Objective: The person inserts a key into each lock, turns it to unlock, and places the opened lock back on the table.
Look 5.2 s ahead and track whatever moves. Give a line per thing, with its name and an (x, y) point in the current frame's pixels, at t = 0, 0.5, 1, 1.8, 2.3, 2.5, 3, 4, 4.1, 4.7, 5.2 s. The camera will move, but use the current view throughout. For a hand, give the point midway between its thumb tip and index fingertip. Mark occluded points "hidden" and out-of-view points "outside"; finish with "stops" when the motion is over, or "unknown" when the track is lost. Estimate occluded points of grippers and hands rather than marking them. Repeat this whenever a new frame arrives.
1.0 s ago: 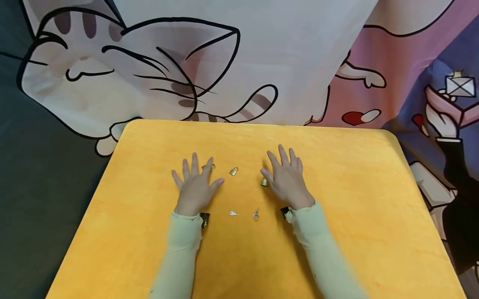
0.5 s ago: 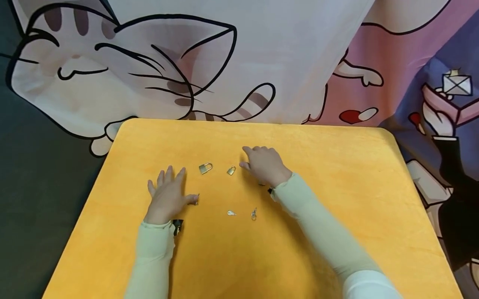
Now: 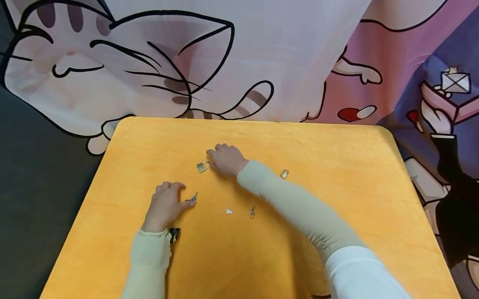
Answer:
larger brass padlock: (202, 167) (201, 167) (202, 167) (204, 163) (217, 157) (220, 158) (230, 158) (246, 165) (248, 165) stops
silver key with ring: (194, 199) (195, 198) (194, 199) (185, 185) (190, 170) (193, 167) (215, 166) (235, 165) (237, 165) (243, 167) (246, 169)
left hand: (187, 197) (195, 201) (193, 201) (189, 183) (189, 169) (193, 166) (213, 166) (233, 166) (235, 166) (241, 168) (243, 170)
right hand: (207, 159) (199, 164) (200, 166) (203, 162) (216, 157) (221, 157) (228, 157) (246, 161) (247, 161) (252, 159) (252, 160)

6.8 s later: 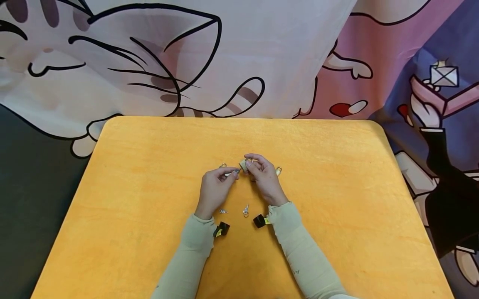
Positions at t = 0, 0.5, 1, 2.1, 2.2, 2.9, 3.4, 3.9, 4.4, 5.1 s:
right hand: (245, 158) (245, 159) (245, 160) (243, 162) (243, 162) (242, 162) (242, 164) (242, 167) (242, 170) (242, 171)

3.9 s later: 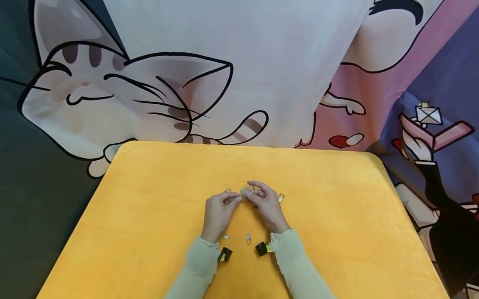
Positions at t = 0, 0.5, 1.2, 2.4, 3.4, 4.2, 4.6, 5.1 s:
larger brass padlock: (245, 191) (245, 191) (245, 193) (244, 193) (244, 192) (244, 191) (243, 191) (237, 183)
silver key with ring: (241, 196) (242, 196) (241, 197) (241, 197) (241, 197) (240, 196) (239, 196) (232, 191)
left hand: (241, 198) (241, 198) (241, 198) (241, 198) (241, 197) (240, 197) (239, 196) (229, 196)
right hand: (246, 188) (246, 192) (246, 193) (246, 193) (246, 193) (245, 192) (245, 189) (238, 182)

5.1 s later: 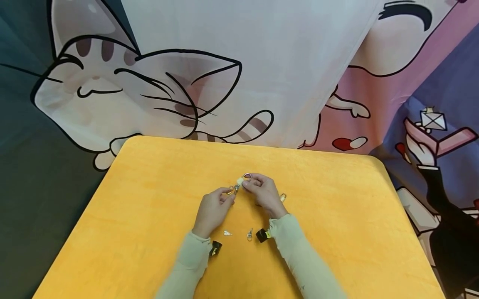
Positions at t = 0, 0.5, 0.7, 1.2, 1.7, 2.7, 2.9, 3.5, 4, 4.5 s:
larger brass padlock: (241, 181) (218, 178) (210, 179) (194, 181) stops
silver key with ring: (237, 189) (217, 187) (209, 186) (195, 189) stops
small silver key: (227, 233) (227, 233) (227, 233) (227, 233) (227, 233) (227, 233) (227, 233) (228, 232) (227, 219) (226, 205)
left hand: (233, 193) (214, 207) (213, 212) (222, 223) (224, 226) (230, 230) (227, 234) (227, 236) (223, 227) (224, 207)
right hand: (242, 180) (218, 177) (210, 178) (193, 182) (195, 186) (223, 183) (223, 190) (226, 192) (230, 194) (234, 186)

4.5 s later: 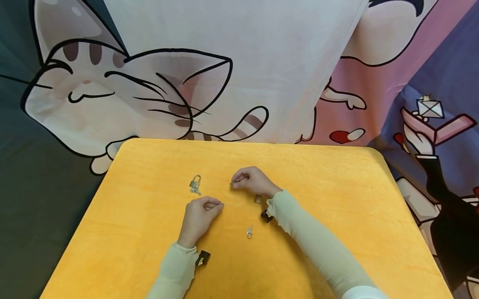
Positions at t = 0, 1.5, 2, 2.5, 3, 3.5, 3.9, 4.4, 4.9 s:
small brass padlock: (233, 184) (246, 186) (247, 188) (247, 189) (247, 188) (247, 190) stops
small silver key: (223, 204) (239, 190) (241, 190) (243, 191) (244, 193) stops
left hand: (221, 206) (238, 189) (240, 191) (242, 191) (244, 195) (244, 197) stops
right hand: (231, 185) (248, 185) (248, 186) (249, 187) (250, 186) (249, 188) stops

